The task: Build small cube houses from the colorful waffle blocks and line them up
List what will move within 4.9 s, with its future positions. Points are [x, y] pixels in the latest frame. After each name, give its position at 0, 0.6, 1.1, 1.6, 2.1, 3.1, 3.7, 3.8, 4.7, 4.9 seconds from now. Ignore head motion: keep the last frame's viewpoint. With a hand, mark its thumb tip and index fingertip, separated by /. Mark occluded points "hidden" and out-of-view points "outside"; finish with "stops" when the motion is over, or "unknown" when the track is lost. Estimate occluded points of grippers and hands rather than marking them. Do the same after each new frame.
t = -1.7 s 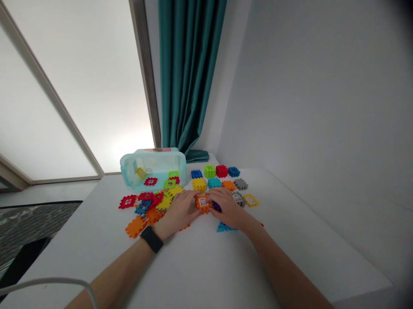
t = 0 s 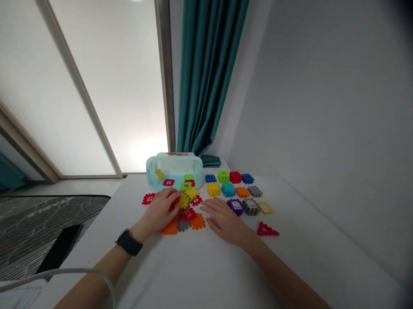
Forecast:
solid yellow waffle block: [183, 202] [183, 202] [179, 212] [181, 212] [179, 211] [175, 220] [181, 211] stops
left hand: [179, 206]/[182, 199] [157, 210]/[161, 205] [167, 218]/[172, 211] [175, 217]/[179, 214] [173, 211]/[173, 208] [173, 212]/[178, 212] [174, 221]/[175, 203] stops
right hand: [209, 219]/[198, 211] [182, 220]/[176, 208] [185, 221]/[173, 215] [188, 212]/[181, 208] [186, 218]/[181, 206] [181, 228]/[178, 223] [186, 220]/[184, 216] [186, 220]/[184, 216] [189, 219]/[182, 215] [189, 218]/[182, 215]

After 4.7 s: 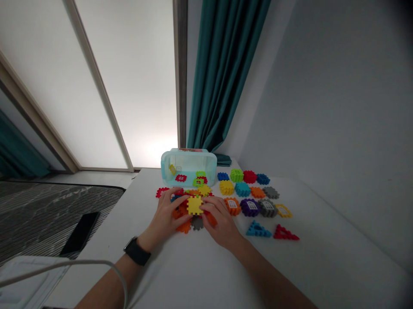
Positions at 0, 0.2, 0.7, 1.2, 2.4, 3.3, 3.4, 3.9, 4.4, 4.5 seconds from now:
solid yellow waffle block: [195, 205] [195, 205] [195, 205] [195, 205] [197, 210] [194, 207] [195, 208] [201, 203] [222, 184] [225, 183]
left hand: [189, 214]/[190, 197] [189, 214]/[190, 197] [189, 213]/[191, 198] [190, 214]/[191, 198] [192, 209]/[190, 216] [190, 217]/[188, 201] [190, 217]/[189, 201] [198, 213]/[195, 198] [218, 193]/[214, 182] [219, 191]/[216, 180]
right hand: [205, 215]/[199, 210] [205, 214]/[199, 210] [204, 215]/[198, 209] [205, 213]/[200, 209] [203, 208]/[201, 210] [201, 217]/[199, 211] [201, 217]/[199, 212] [208, 211]/[201, 203] [227, 192]/[223, 184] [230, 190]/[225, 183]

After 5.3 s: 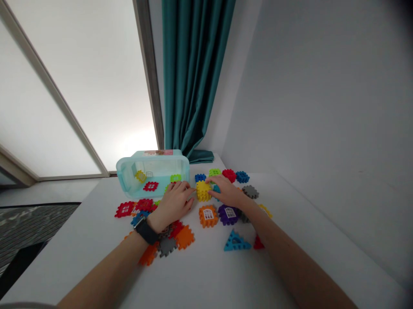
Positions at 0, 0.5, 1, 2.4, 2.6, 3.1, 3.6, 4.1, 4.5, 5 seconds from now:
left hand: [193, 199]/[196, 193] [194, 200]/[197, 195] [194, 200]/[197, 195] [174, 205]/[178, 201] [163, 212]/[169, 207] [148, 225]/[156, 216] [144, 222]/[155, 210] [145, 222]/[151, 215] [141, 222]/[147, 208] [156, 228]/[153, 201]
right hand: [210, 192]/[204, 184] [210, 193]/[205, 186] [210, 194]/[205, 187] [193, 207]/[186, 204] [184, 218]/[177, 216] [172, 239]/[160, 227] [170, 242]/[161, 225] [171, 242]/[160, 226] [171, 242]/[160, 225] [173, 239]/[159, 221]

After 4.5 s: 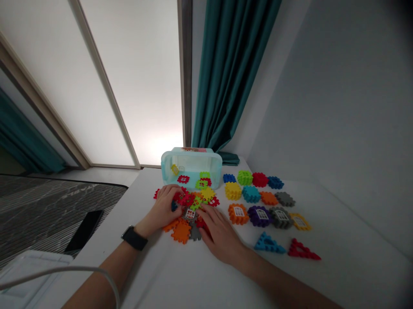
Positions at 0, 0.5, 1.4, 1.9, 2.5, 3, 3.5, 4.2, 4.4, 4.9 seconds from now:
red waffle block with open frame: [185, 198] [194, 202] [197, 207] [200, 210] [200, 211] [201, 210] [204, 211] [203, 208] [204, 207] [204, 210]
left hand: [178, 207]/[183, 196] [191, 214]/[192, 189] [194, 215]/[195, 194] [196, 219]/[195, 201] [195, 219]/[195, 202] [196, 218]/[196, 202] [198, 211]/[196, 217] [195, 206]/[194, 206] [197, 207]/[194, 207] [200, 217]/[199, 206]
right hand: [204, 229]/[195, 212] [207, 225]/[197, 207] [212, 222]/[201, 205] [209, 220]/[203, 208] [210, 219]/[203, 213] [212, 219]/[205, 213] [212, 211]/[208, 211] [207, 207]/[206, 211] [209, 208]/[207, 205] [214, 215]/[206, 213]

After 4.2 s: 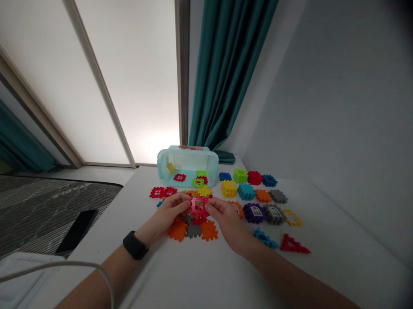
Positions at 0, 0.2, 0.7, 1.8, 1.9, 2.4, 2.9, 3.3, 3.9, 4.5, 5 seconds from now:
red waffle block with open frame: [199, 205] [200, 204] [201, 208] [201, 206] [202, 205] [220, 196] [255, 180] [260, 173] [256, 173] stops
left hand: [192, 203]/[190, 204] [193, 204]/[191, 205] [197, 214]/[196, 204] [195, 215]/[195, 198] [195, 215]/[196, 197] [214, 206]/[213, 190] [234, 191]/[237, 180] [236, 192]/[238, 187] [237, 193]/[240, 188] stops
right hand: [203, 204]/[202, 208] [205, 205]/[204, 203] [210, 212]/[203, 211] [208, 215]/[202, 209] [209, 214]/[203, 208] [228, 206]/[220, 197] [261, 189]/[256, 178] [267, 184]/[263, 175] [263, 179]/[260, 174] stops

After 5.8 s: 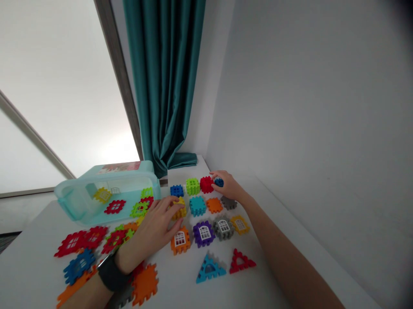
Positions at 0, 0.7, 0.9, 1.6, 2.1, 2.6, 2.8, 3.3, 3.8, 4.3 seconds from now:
lime green waffle block with window: [140, 209] [140, 209] [140, 209] [140, 209] [139, 208] [133, 206] [123, 210] [109, 235] [110, 241] [123, 240]
red waffle block: [148, 201] [148, 201] [148, 201] [148, 201] [146, 205] [137, 209] [136, 216] [132, 244] [120, 272] [119, 278]
left hand: [179, 218]/[184, 210] [169, 219]/[173, 213] [159, 223]/[164, 215] [126, 224]/[133, 215] [134, 219]/[145, 209] [129, 216]/[137, 209] [127, 219]/[132, 211] [111, 233]/[112, 232] [107, 240]/[110, 231] [111, 248]/[112, 245]
right hand: [213, 185]/[212, 182] [187, 209]/[180, 204] [182, 211]/[174, 207] [153, 234]/[148, 227] [165, 232]/[160, 226] [161, 231]/[155, 227] [157, 228]/[150, 222] [139, 239]/[133, 233] [132, 262]/[124, 258] [136, 238]/[135, 231]

